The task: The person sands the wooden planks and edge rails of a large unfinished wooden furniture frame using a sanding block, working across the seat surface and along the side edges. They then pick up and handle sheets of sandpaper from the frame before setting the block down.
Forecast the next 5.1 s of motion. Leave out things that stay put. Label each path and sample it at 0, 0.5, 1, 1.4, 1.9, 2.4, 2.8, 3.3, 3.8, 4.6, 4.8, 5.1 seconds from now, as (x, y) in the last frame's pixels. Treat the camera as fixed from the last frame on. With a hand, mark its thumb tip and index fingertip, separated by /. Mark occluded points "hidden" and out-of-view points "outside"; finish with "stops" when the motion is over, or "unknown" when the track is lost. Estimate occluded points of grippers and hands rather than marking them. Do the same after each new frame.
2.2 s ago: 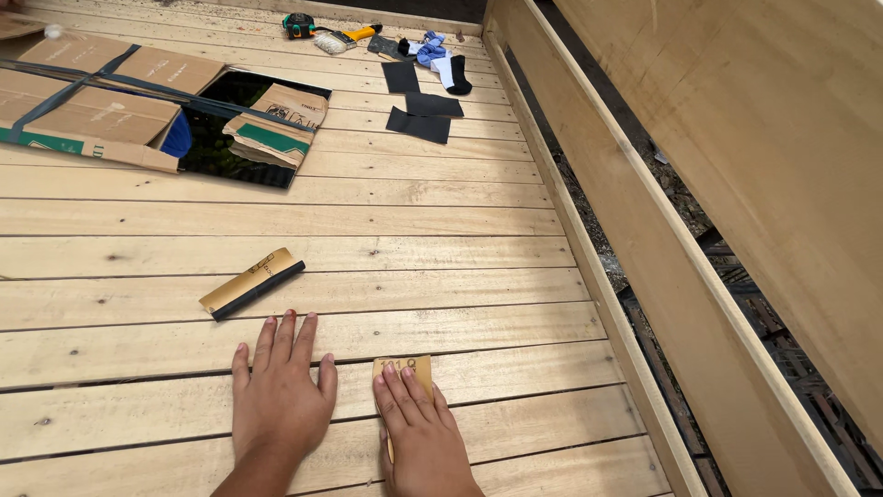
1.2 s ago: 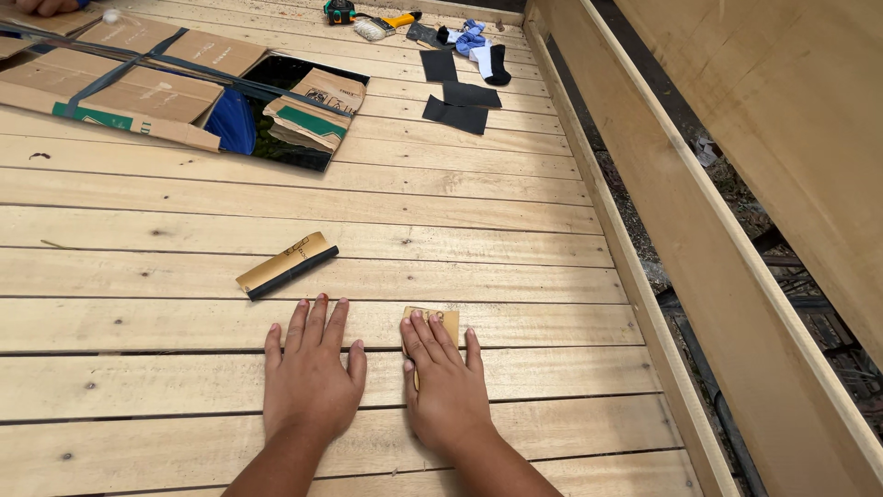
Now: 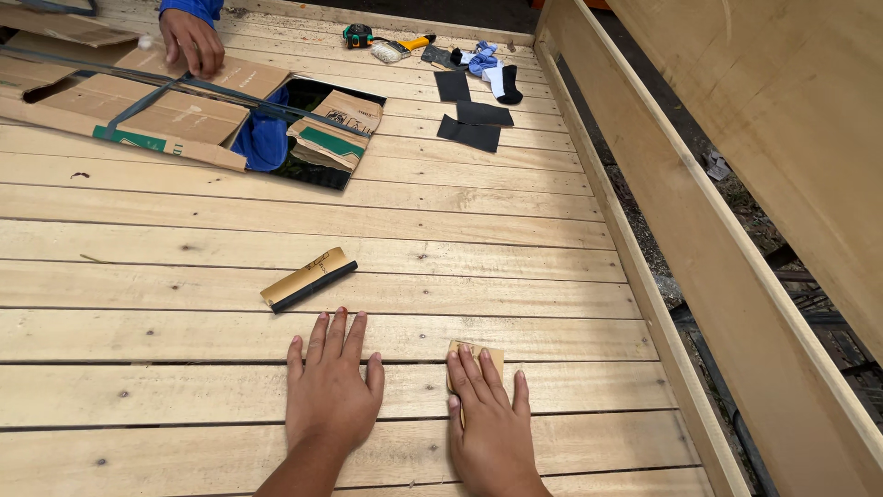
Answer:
small folded tan sandpaper piece: (476, 367) (469, 465) (537, 324) (445, 329) (504, 322) (599, 334) (505, 333) (496, 378) (500, 405) (488, 319) (455, 436) (449, 314)
right hand: (455, 395)/(455, 349) (435, 491)/(440, 450) (521, 348)/(516, 311) (421, 358)/(420, 322) (478, 350)/(486, 314) (577, 355)/(584, 324) (483, 360)/(485, 319) (478, 412)/(473, 366) (475, 431)/(473, 382) (458, 350)/(464, 309) (427, 460)/(433, 412) (421, 346)/(427, 308)

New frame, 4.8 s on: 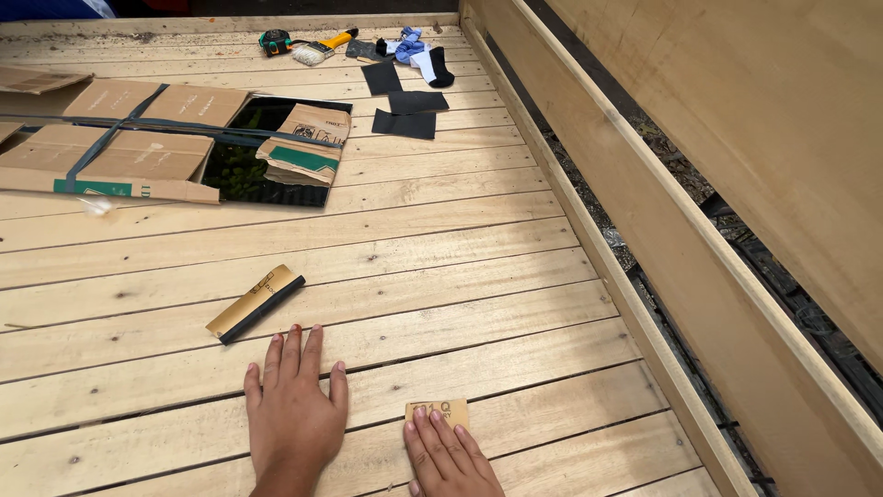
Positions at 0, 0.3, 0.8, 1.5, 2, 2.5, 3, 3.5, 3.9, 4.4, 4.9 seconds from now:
small folded tan sandpaper piece: (437, 425) (413, 308) (453, 323) (490, 320) (516, 428) (515, 298) (543, 293) (584, 370) (579, 322) (578, 292) (576, 281)
left hand: (339, 368)/(313, 328) (339, 369)/(313, 329) (336, 370)/(312, 329) (393, 360)/(355, 328) stops
right hand: (413, 455)/(412, 407) (390, 344)/(390, 305) (431, 353)/(430, 315) (473, 351)/(473, 313) (494, 453)/(490, 408) (497, 324)/(498, 288) (525, 312)/(527, 280) (571, 401)/(572, 359) (564, 351)/(567, 314) (558, 305)/(573, 275) (556, 292)/(558, 261)

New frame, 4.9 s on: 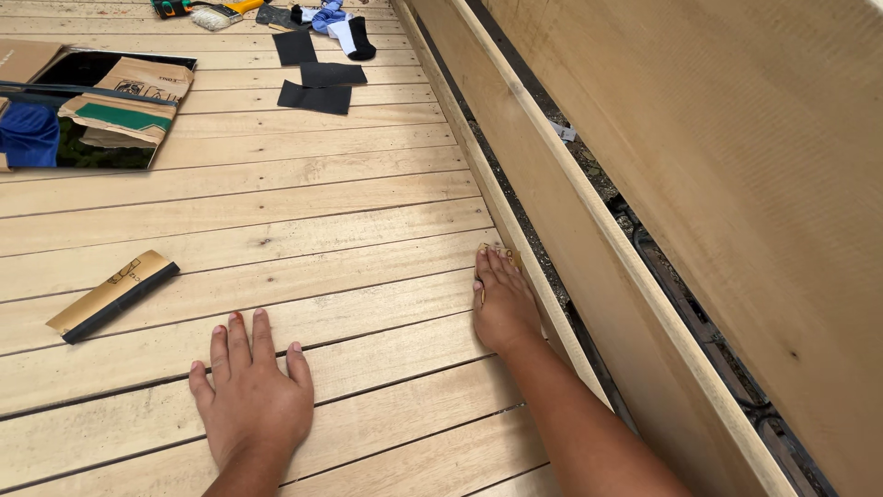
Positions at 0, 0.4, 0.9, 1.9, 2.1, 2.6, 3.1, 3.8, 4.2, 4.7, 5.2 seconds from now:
small folded tan sandpaper piece: (498, 265) (491, 333) (489, 382) (476, 259) (458, 375) (440, 290) (430, 264) (365, 277) (351, 408) (348, 424) (341, 330)
left hand: (293, 350)/(254, 316) (296, 350)/(257, 315) (300, 347)/(261, 314) (299, 348)/(261, 314) (303, 347)/(265, 308) (304, 345)/(268, 309) (302, 346)/(267, 311) (240, 366)/(223, 325) (244, 363)/(225, 320) stops
right hand: (477, 277)/(481, 245) (468, 357)/(470, 317) (459, 416)/(464, 363) (447, 279)/(454, 245) (429, 414)/(430, 360) (411, 323)/(416, 282) (401, 288)/(406, 252) (327, 307)/(331, 269) (320, 457)/(309, 402) (316, 488)/(309, 427) (308, 376)/(310, 326)

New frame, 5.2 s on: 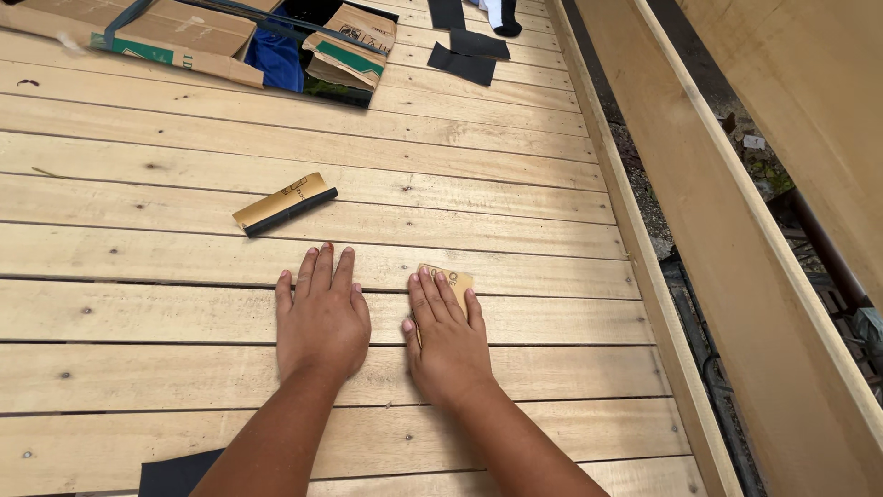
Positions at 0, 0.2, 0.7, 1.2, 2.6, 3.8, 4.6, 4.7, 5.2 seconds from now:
small folded tan sandpaper piece: (444, 289) (433, 409) (429, 357) (611, 321) (459, 258) (422, 296) (514, 326) (608, 334) (491, 372)
left hand: (355, 289)/(344, 252) (356, 287)/(345, 250) (352, 289)/(342, 251) (349, 291)/(339, 253) (343, 298)/(333, 258) (339, 296)/(329, 257) (343, 293)/(335, 253) stops
right hand: (408, 323)/(416, 278) (392, 451)/(400, 394) (390, 403)/(399, 346) (573, 324)/(592, 291) (419, 277)/(433, 241) (402, 332)/(411, 287) (499, 359)/(500, 317) (586, 352)/(594, 316) (502, 405)/(502, 356)

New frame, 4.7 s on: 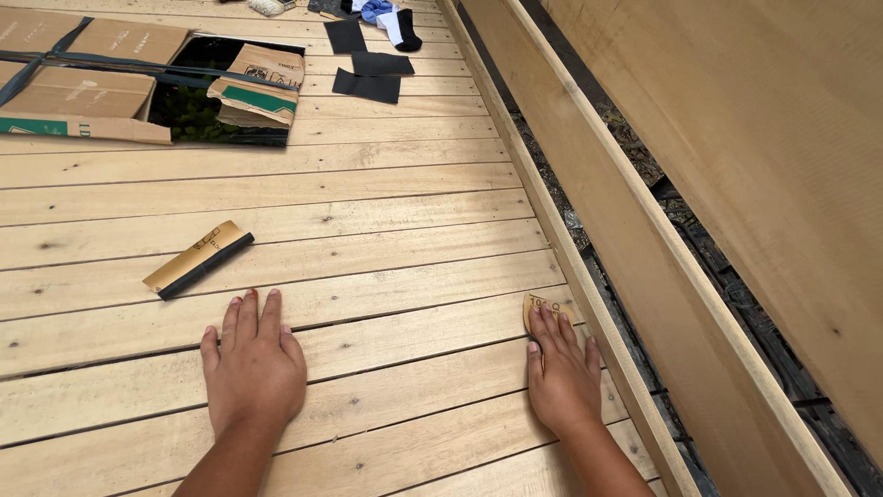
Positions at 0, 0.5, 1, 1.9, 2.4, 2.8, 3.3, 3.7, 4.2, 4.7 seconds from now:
small folded tan sandpaper piece: (548, 318) (443, 379) (439, 383) (345, 433) (525, 367) (346, 429) (532, 376) (353, 496) (548, 408) (426, 482)
left hand: (286, 332)/(270, 294) (285, 329)/(272, 291) (380, 421)/(369, 362) (382, 460)/(403, 420) (552, 395)/(568, 369) (362, 463)/(398, 435) (561, 407)/(581, 389) outside (583, 442)/(606, 425) outside/(396, 490)
right hand: (530, 339)/(533, 304) (458, 408)/(450, 360) (434, 426)/(426, 383) (535, 463)/(579, 410) (530, 479)/(587, 426) outside outside outside outside outside

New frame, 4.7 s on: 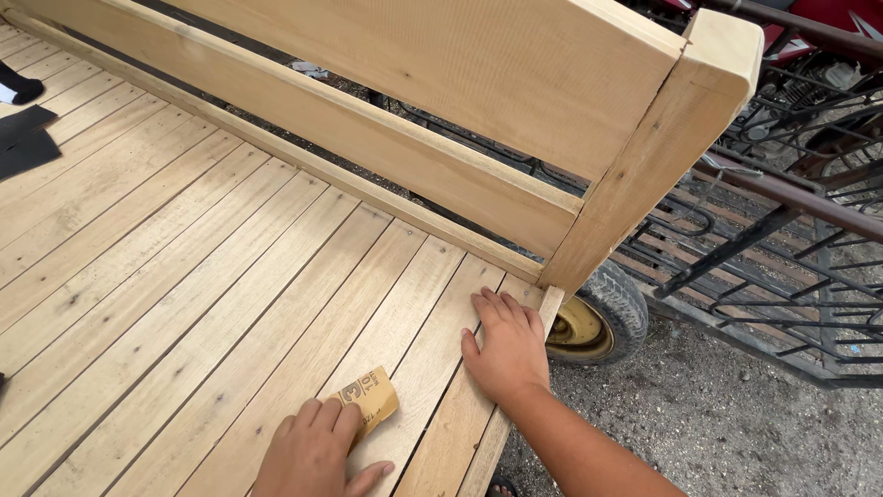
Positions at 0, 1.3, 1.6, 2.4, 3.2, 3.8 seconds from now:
small folded tan sandpaper piece: (364, 402) (417, 298) (336, 449) (329, 447) (329, 458) (345, 415)
left hand: (378, 453)/(349, 428) (430, 307)/(413, 332) (354, 449)/(334, 470) (352, 433)/(336, 451) (361, 436)/(343, 459) (362, 420)/(349, 445)

